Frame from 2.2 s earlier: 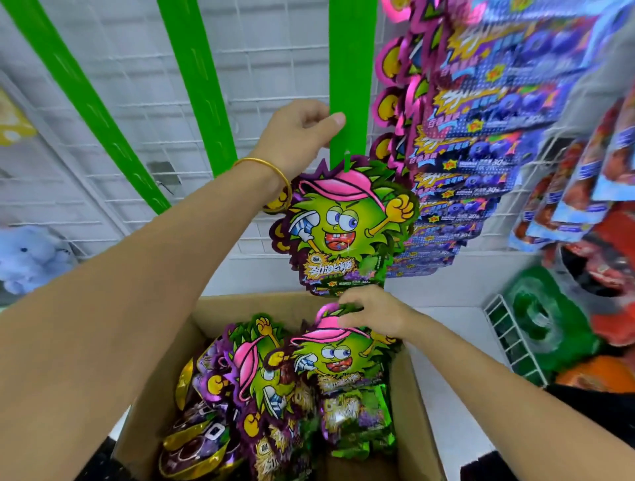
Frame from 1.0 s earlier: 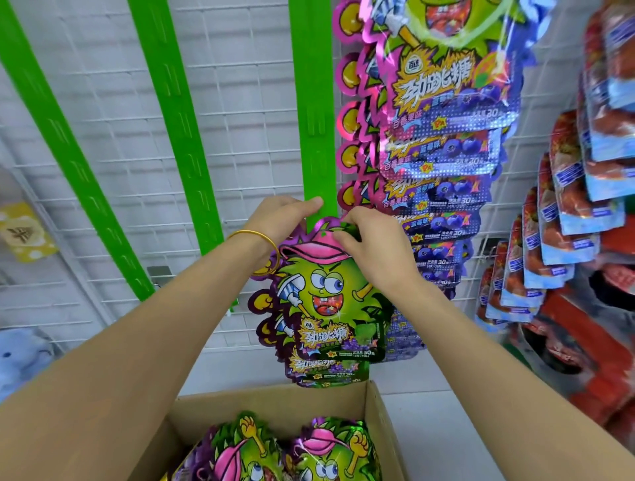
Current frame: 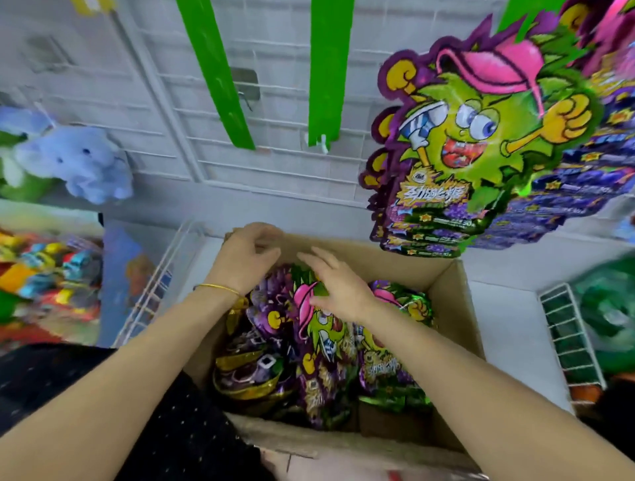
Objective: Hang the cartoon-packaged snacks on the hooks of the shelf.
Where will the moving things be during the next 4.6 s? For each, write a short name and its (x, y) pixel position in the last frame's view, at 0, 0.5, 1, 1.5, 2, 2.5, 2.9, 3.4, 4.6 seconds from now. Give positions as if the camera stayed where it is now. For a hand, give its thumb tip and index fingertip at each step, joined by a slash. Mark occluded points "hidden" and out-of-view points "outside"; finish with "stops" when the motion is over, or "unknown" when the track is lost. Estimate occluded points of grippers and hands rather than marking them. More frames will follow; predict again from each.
green cartoon candy packet: (322, 337) (347, 342) (432, 269) (537, 131) (532, 62) (485, 109) (454, 174) stops
green cartoon candy packet: hidden (318, 329) (318, 329) (318, 329) (318, 329) (318, 329) (318, 329) (319, 335) (332, 345)
left hand: (274, 251)/(283, 234) (333, 281)/(325, 261) (417, 210)/(397, 219) outside outside outside (381, 179)/(399, 138) (287, 264)/(271, 279) (322, 323)/(313, 321)
right hand: (311, 301)/(299, 255) (348, 287)/(358, 276) (452, 198)/(443, 184) outside outside outside (439, 227)/(441, 212) (294, 294)/(302, 261) (362, 272)/(353, 222)

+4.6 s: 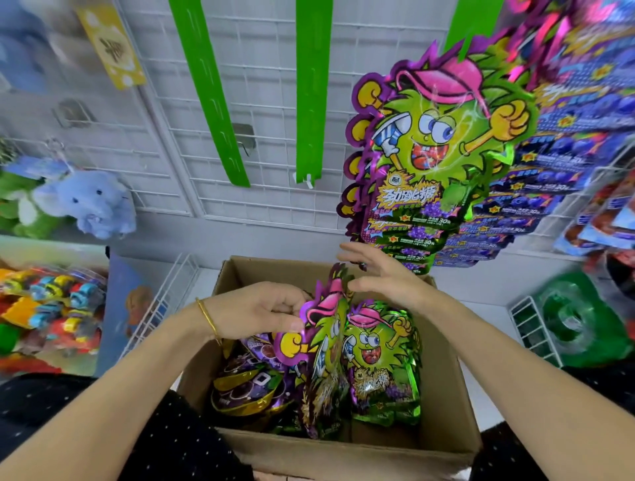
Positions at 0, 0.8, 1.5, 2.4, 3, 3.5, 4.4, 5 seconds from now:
green cartoon candy packet: (322, 352) (458, 198) (460, 84) (439, 110) stops
green cartoon candy packet: (379, 355) (379, 355) (379, 355) (379, 355) (372, 354) (374, 361) (466, 182) (480, 28)
left hand: (313, 325)/(305, 327) outside outside (391, 137)/(399, 91) (304, 280)/(313, 260) (304, 285)/(315, 267) outside outside
right hand: (345, 285)/(336, 244) (517, 102)/(513, 86) outside (483, 150)/(483, 128) (380, 334)/(387, 306) (370, 319)/(375, 309) (519, 78)/(507, 73) outside

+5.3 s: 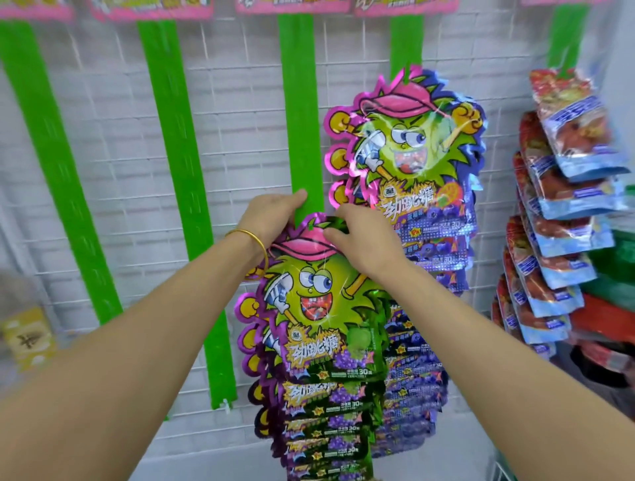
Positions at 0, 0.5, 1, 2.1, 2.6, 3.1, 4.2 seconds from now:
green cartoon candy packet: outside outside outside outside (345, 396) (313, 266) (316, 274)
left hand: (305, 188)/(297, 218) (261, 339)/(259, 300) outside outside (277, 225)/(272, 215) (312, 165)/(290, 181) (302, 196)/(295, 184)
right hand: (322, 227)/(335, 227) (346, 314)/(344, 296) outside outside (361, 314)/(367, 285) (315, 190)/(331, 193) (315, 203)/(336, 192)

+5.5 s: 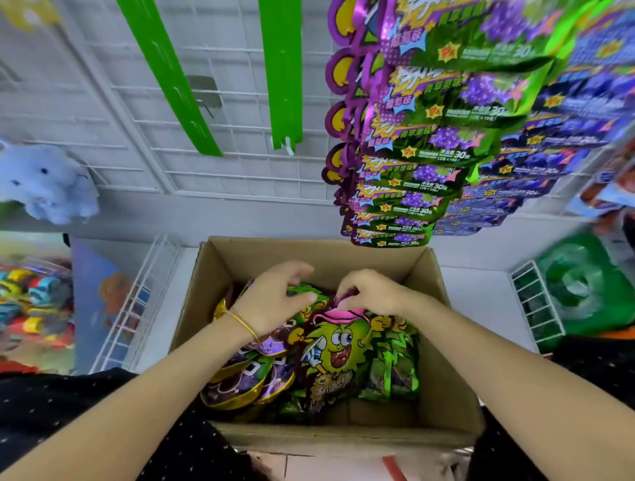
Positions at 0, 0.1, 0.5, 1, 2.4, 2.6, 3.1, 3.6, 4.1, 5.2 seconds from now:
green cartoon candy packet: (337, 352) (355, 344) (386, 261) hidden hidden hidden hidden hidden hidden hidden
green cartoon candy packet: (392, 355) (392, 355) (392, 355) hidden hidden hidden hidden hidden hidden (366, 339)
left hand: (314, 294)/(316, 268) (326, 306)/(329, 282) (358, 191)/(375, 197) unknown
right hand: (337, 305)/(338, 299) (344, 298)/(343, 293) (418, 209)/(419, 215) outside unknown

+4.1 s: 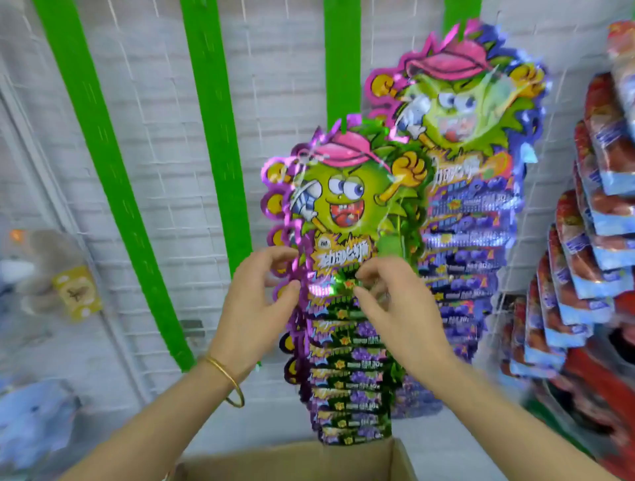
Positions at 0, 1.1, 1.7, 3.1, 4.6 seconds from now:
green cartoon candy packet: hidden outside (354, 479) (347, 169) hidden
left hand: (300, 282)/(304, 253) outside (340, 406)/(337, 399) (345, 33)/(330, 59) outside
right hand: (354, 287)/(356, 278) outside (357, 396)/(358, 380) (354, 69)/(363, 67) outside

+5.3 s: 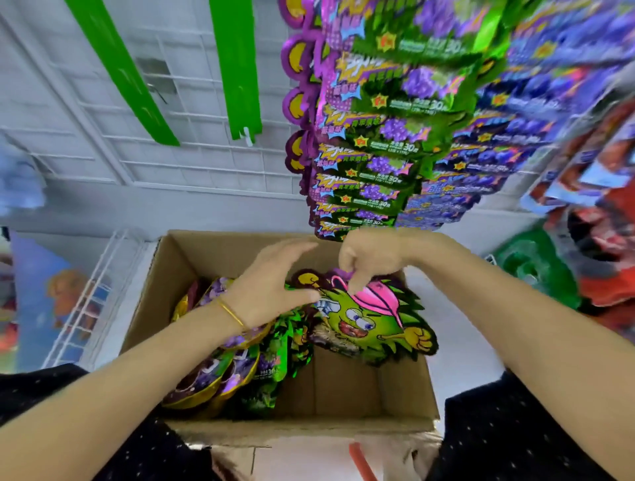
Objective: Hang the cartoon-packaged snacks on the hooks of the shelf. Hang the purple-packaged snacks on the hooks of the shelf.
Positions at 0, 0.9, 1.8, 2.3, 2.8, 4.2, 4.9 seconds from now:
green cartoon candy packet: (367, 319) outside hidden hidden hidden hidden hidden
purple grape gummy pouch: (238, 327) hidden hidden hidden hidden (216, 295) (185, 208)

